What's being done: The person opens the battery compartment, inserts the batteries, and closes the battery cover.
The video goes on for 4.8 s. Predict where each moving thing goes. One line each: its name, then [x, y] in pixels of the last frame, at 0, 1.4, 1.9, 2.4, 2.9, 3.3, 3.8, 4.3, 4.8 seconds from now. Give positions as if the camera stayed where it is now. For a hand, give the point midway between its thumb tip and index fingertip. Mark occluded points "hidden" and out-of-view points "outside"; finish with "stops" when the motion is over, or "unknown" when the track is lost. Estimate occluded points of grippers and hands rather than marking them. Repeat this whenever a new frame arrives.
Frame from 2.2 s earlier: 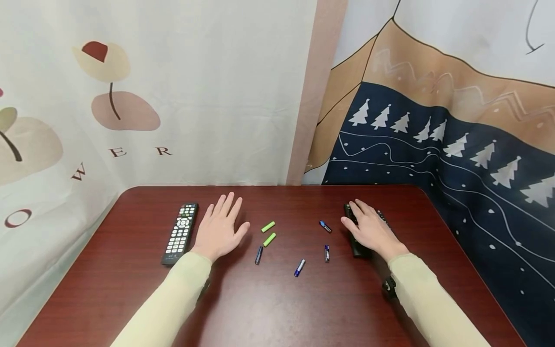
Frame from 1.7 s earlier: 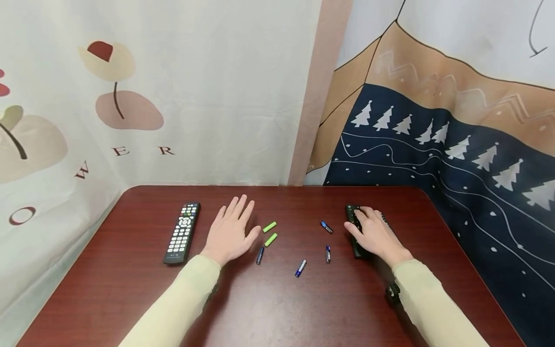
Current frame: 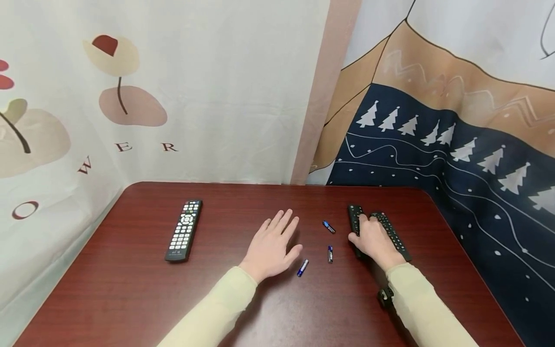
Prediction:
long black remote control: [358, 229] [329, 218] [323, 217] [316, 215] [318, 215] [317, 214] [319, 215] [317, 217] [313, 218]
left hand: [291, 232] [303, 233] [309, 235] [309, 234] [307, 234] [308, 236] [309, 236] [313, 241] [311, 242]
right hand: [351, 225] [323, 210] [317, 209] [312, 207] [312, 200] [310, 200] [312, 201] [310, 201] [305, 201]

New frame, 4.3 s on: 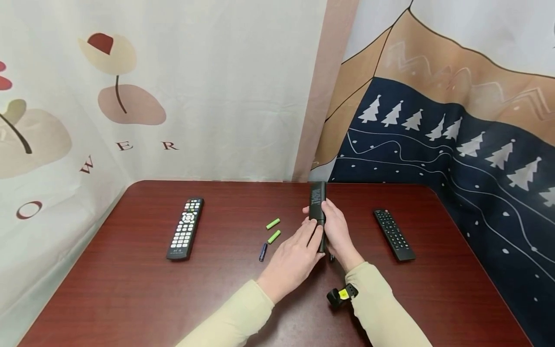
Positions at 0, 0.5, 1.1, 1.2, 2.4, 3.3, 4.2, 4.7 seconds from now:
black battery cover: [321, 240] [317, 242] [311, 245] [311, 244] [289, 242] [271, 242] [253, 239] [248, 241]
left hand: [314, 240] [312, 241] [311, 242] [310, 242] [283, 242] [264, 241] [245, 238] [240, 242]

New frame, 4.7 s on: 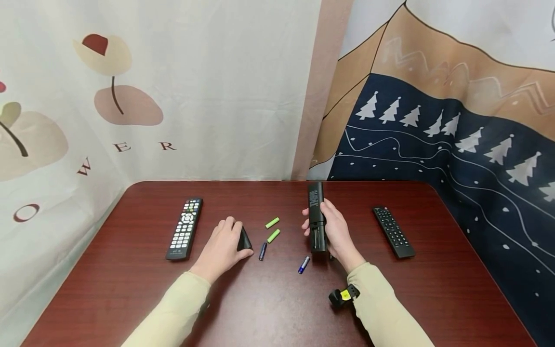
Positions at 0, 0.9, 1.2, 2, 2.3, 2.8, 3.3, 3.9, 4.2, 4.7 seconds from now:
blue and black battery: [262, 251] [262, 251] [262, 251] [263, 251] [264, 251] [263, 249] [269, 248] [278, 244] [283, 244] [295, 244]
left hand: [239, 242] [242, 244] [249, 248] [255, 256] [255, 256] [255, 255] [261, 253] [271, 246] [276, 246] [288, 245]

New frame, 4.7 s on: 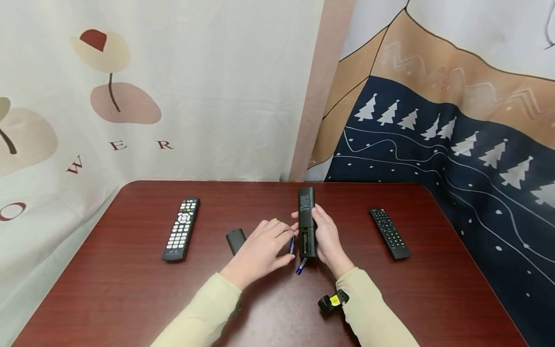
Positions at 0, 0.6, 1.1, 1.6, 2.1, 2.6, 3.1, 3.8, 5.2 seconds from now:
long black remote control: [307, 223] [306, 221] [306, 220] [306, 221] [306, 221] [306, 220] [305, 220] [305, 223] [324, 219]
blue and black battery: [293, 245] [301, 245] [304, 245] [307, 244] [306, 244] [306, 241] [306, 239] [306, 244] [326, 238]
left hand: [286, 246] [295, 246] [297, 245] [300, 246] [300, 246] [300, 243] [299, 244] [286, 234] [286, 233]
right hand: [301, 204] [300, 203] [301, 202] [301, 203] [300, 203] [302, 203] [300, 202] [301, 205] [319, 201]

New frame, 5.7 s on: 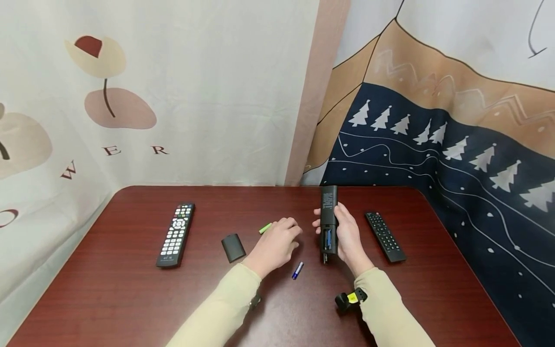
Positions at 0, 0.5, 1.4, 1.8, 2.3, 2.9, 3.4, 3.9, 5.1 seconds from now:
long black remote control: [329, 220] [337, 218] [344, 217] [346, 218] [347, 218] [345, 218] [341, 219] [338, 219] [327, 219]
blue and black battery: [330, 239] [337, 236] [345, 236] [346, 236] [347, 237] [345, 236] [341, 237] [339, 237] [328, 238]
blue and black battery: hidden [323, 228] [323, 228] hidden hidden hidden hidden hidden [299, 233]
left hand: [292, 240] [302, 240] [314, 242] [318, 239] [318, 239] [308, 242] [303, 240] [301, 236] [295, 232]
right hand: [324, 202] [333, 200] [342, 200] [344, 201] [344, 201] [342, 202] [339, 202] [335, 203] [322, 202]

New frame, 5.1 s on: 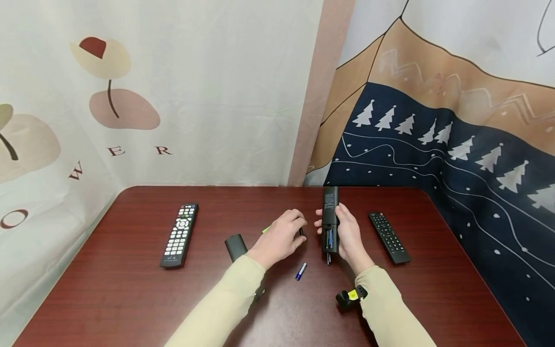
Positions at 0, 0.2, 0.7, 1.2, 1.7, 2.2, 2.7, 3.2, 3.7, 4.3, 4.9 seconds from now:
blue and black battery: [303, 233] [303, 231] [309, 230] [313, 231] [316, 234] [316, 235] [317, 235] [318, 236] stops
left hand: [299, 233] [298, 232] [304, 231] [310, 232] [312, 234] [312, 238] [313, 237] [316, 238] stops

